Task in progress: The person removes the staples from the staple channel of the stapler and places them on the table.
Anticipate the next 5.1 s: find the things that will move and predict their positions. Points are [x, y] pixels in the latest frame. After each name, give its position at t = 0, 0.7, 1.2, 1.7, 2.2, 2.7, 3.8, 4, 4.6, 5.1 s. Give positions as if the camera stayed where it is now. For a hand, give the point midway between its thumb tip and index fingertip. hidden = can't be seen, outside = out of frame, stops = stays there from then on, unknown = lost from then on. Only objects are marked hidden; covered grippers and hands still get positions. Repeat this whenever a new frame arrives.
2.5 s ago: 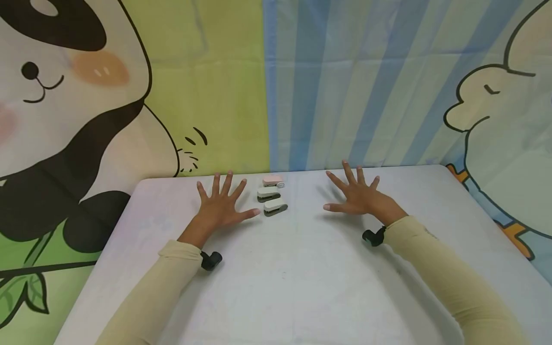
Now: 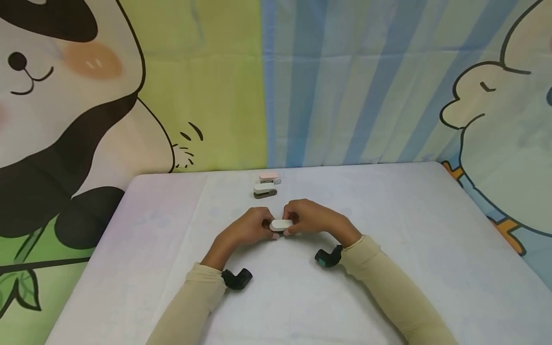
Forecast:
right hand: [284, 231] [285, 229] [300, 229] [271, 227] [280, 233] [280, 233] [277, 230] [277, 231] [282, 223] [307, 196]

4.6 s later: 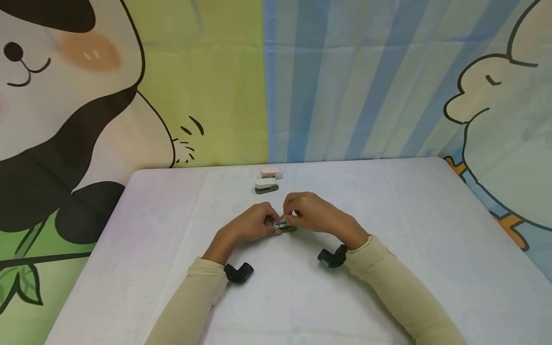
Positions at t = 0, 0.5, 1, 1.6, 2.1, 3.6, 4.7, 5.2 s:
white and grey mini stapler: [284, 225] [289, 224] [289, 224] [289, 224] [289, 224] [292, 221] [330, 197] [353, 187]
small silver staple strip: hidden [308, 189] [316, 181] [323, 174] stops
left hand: [277, 229] [277, 228] [278, 228] [277, 228] [277, 227] [279, 228] [321, 205] [343, 195]
right hand: [284, 219] [309, 192] [324, 180] [325, 175] [327, 176] [304, 215] [344, 186] [365, 176]

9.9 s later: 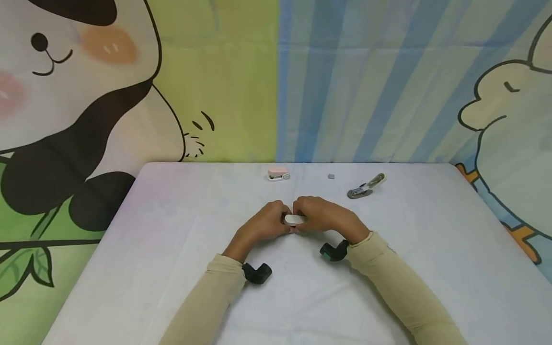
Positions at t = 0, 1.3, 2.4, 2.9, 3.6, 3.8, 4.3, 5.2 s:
right hand: [296, 226] [314, 224] [292, 227] [292, 229] [293, 228] [292, 228] [290, 226] [295, 227]

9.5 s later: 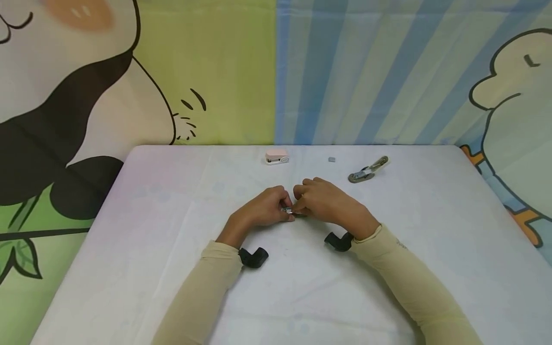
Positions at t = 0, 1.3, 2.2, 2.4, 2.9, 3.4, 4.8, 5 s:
white and grey mini stapler: [291, 211] [284, 193] [287, 190] [283, 194] [281, 195] [295, 181] [276, 189] [276, 194]
left hand: [290, 215] [279, 197] [279, 193] [282, 197] [282, 198] [285, 183] [270, 197] [266, 200]
right hand: [295, 214] [287, 203] [287, 196] [287, 199] [288, 200] [294, 179] [295, 190] [289, 207]

